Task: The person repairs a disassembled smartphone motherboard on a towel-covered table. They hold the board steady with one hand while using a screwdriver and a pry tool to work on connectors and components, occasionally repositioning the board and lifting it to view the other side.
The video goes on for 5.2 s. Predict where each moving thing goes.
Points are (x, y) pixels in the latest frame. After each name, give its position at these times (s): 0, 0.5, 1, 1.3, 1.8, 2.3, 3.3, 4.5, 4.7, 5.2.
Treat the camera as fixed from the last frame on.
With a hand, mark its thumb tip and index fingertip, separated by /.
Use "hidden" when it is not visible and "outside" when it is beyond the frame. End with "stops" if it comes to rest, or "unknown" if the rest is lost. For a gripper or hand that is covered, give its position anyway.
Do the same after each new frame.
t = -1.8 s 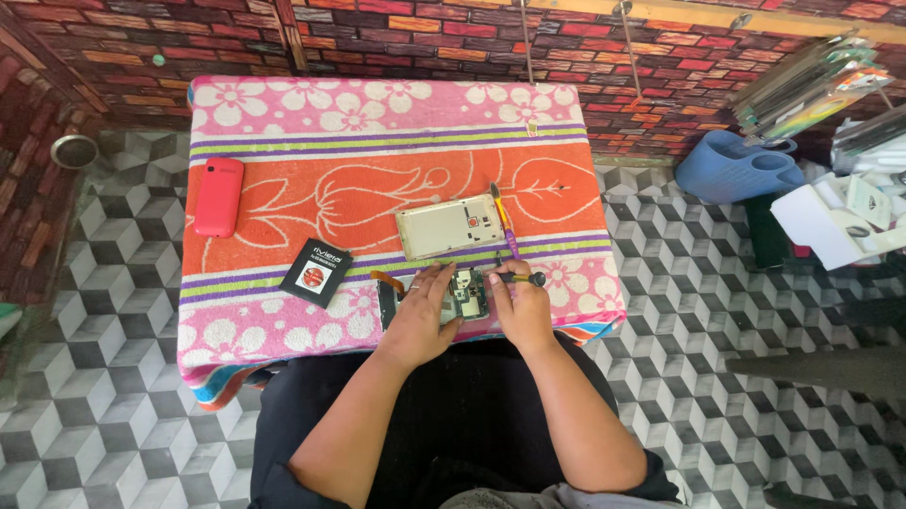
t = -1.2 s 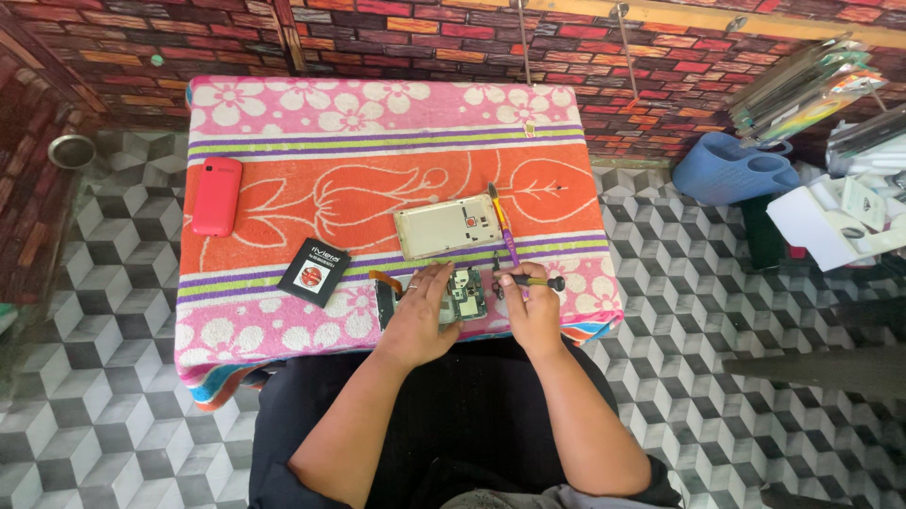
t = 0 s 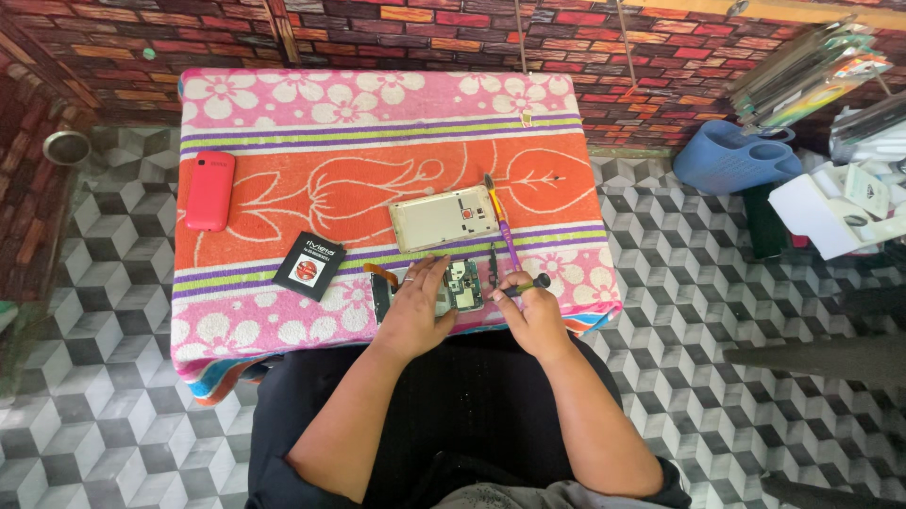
right hand: (497, 294)/(505, 287) (495, 296)/(501, 290) (503, 287)/(507, 281) (497, 284)/(501, 278) (493, 286)/(496, 279) (497, 281)/(502, 277) (495, 291)/(501, 282) (492, 299)/(497, 290) (500, 290)/(504, 283) (498, 269)/(504, 261)

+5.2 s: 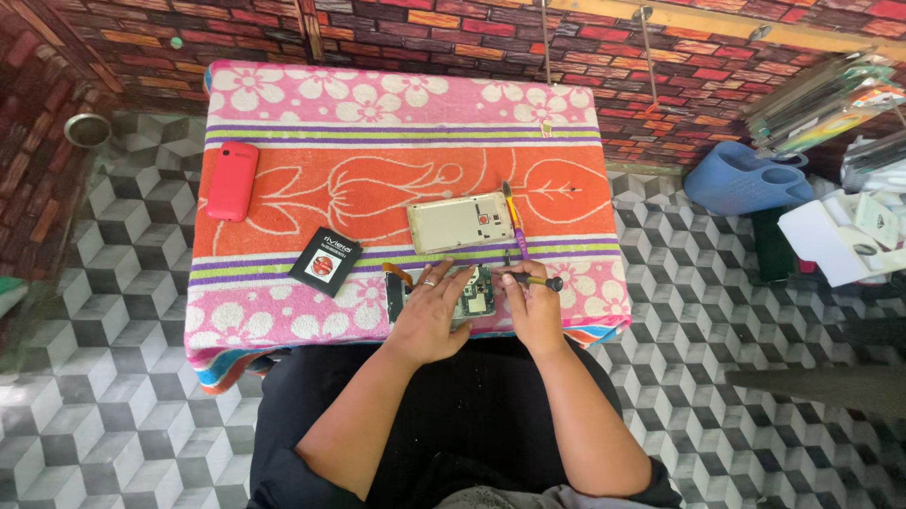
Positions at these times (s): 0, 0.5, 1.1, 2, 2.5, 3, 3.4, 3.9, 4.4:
black and yellow screwdriver: (534, 280) (531, 277) (535, 284) (537, 299) (524, 300) (524, 291) (524, 287) (545, 277) (536, 277)
left hand: (468, 324)/(470, 267) (470, 327)/(472, 269) (472, 326)/(472, 267) (461, 336)/(461, 285) (458, 339)/(460, 293) (456, 339)/(461, 295) (457, 339)/(461, 295) (462, 340)/(462, 285) (466, 345)/(468, 287)
right hand: (507, 276)/(513, 269) (505, 274)/(511, 269) (509, 284)/(516, 279) (510, 303)/(516, 296) (501, 304)/(506, 296) (500, 290)/(508, 283) (500, 285)/(507, 276) (516, 273)/(522, 268) (508, 276)/(514, 271)

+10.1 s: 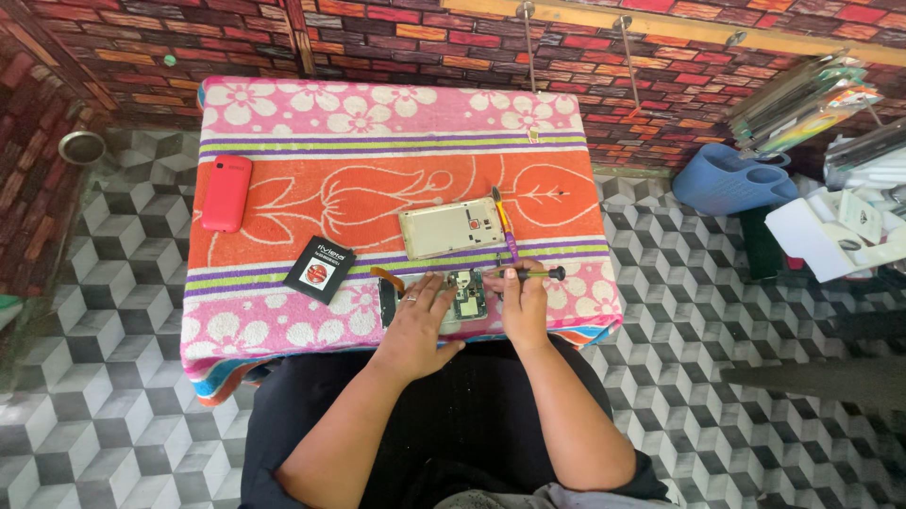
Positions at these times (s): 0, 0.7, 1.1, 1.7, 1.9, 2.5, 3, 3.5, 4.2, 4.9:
black and yellow screwdriver: (537, 273) (534, 270) (540, 272) (527, 302) (524, 298) (526, 287) (515, 280) (503, 281) stops
left hand: (460, 346)/(455, 286) (462, 353)/(460, 297) (461, 352)/(458, 296) (455, 354)/(455, 293) (449, 354)/(454, 294) (447, 356)/(455, 294) (471, 378)/(478, 330) outside/(547, 497) (414, 448)/(408, 446) (353, 399)/(350, 398)
right hand: (512, 268)/(513, 266) (509, 266)/(509, 263) (516, 269)/(514, 264) (501, 308)/(505, 301) (499, 302)/(505, 296) (499, 291)/(504, 286) (490, 287)/(498, 280) (480, 288)/(486, 280) stops

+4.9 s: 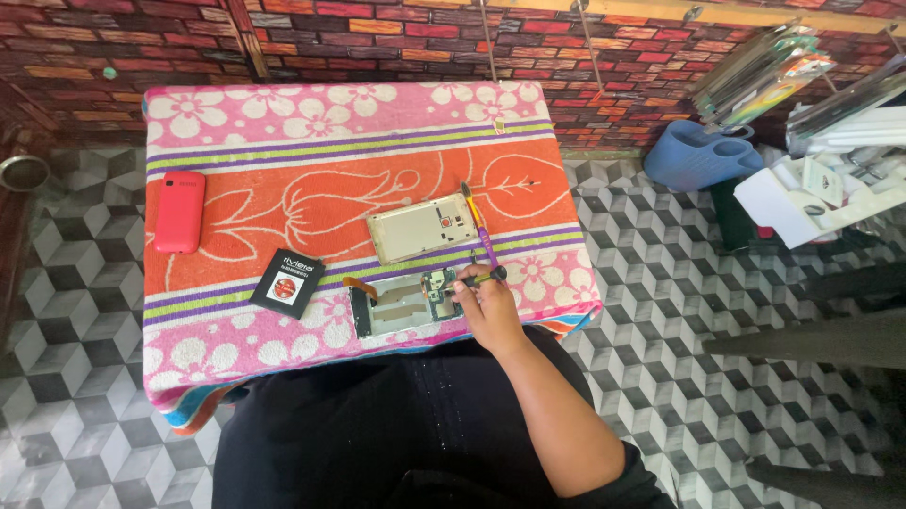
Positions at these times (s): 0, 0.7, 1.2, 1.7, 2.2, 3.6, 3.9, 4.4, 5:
black and yellow screwdriver: (481, 279) (479, 285) (517, 277) (505, 289) (505, 280) (497, 272) (490, 267) (513, 266) (488, 262)
left hand: (333, 414)/(332, 412) (382, 439)/(375, 431) (469, 420)/(450, 396) (443, 357)/(442, 311) (435, 356)/(440, 312) (441, 362)/(444, 313) stops
right hand: (456, 285)/(462, 278) (454, 293)/(456, 289) (487, 285)/(492, 277) (480, 295)/(484, 288) (478, 282)/(485, 277) (469, 271)/(478, 263) (465, 271)/(473, 264) (482, 265)/(488, 258) (473, 253)/(470, 245)

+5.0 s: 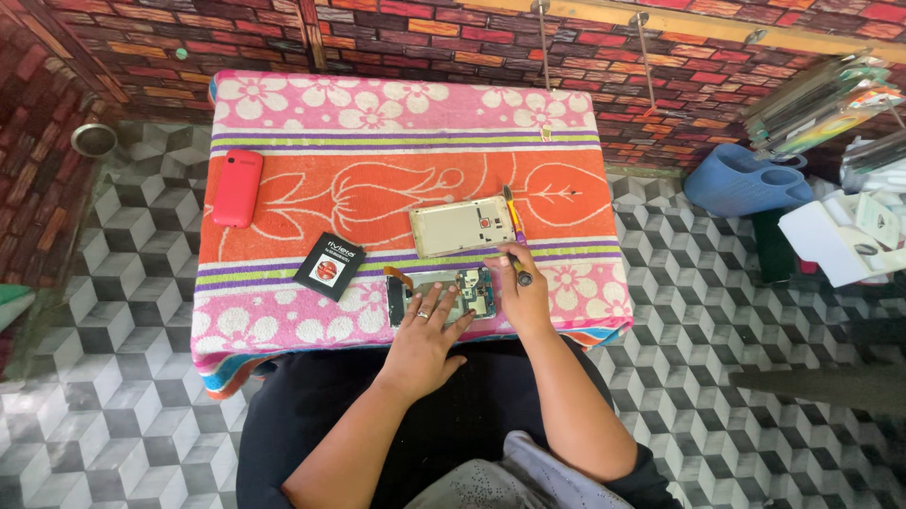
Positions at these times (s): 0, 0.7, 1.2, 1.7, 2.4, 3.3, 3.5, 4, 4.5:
black and yellow screwdriver: (518, 267) (516, 262) (518, 263) (517, 277) (495, 300) (516, 277) (511, 283) (489, 301) (519, 278)
right hand: (504, 258)/(502, 250) (491, 267)/(500, 248) (495, 269)/(502, 250) (498, 269)/(500, 258) (493, 298)/(486, 274) (500, 265)/(506, 254) (500, 271)/(502, 258) (495, 294)/(485, 274) (504, 265)/(509, 255)

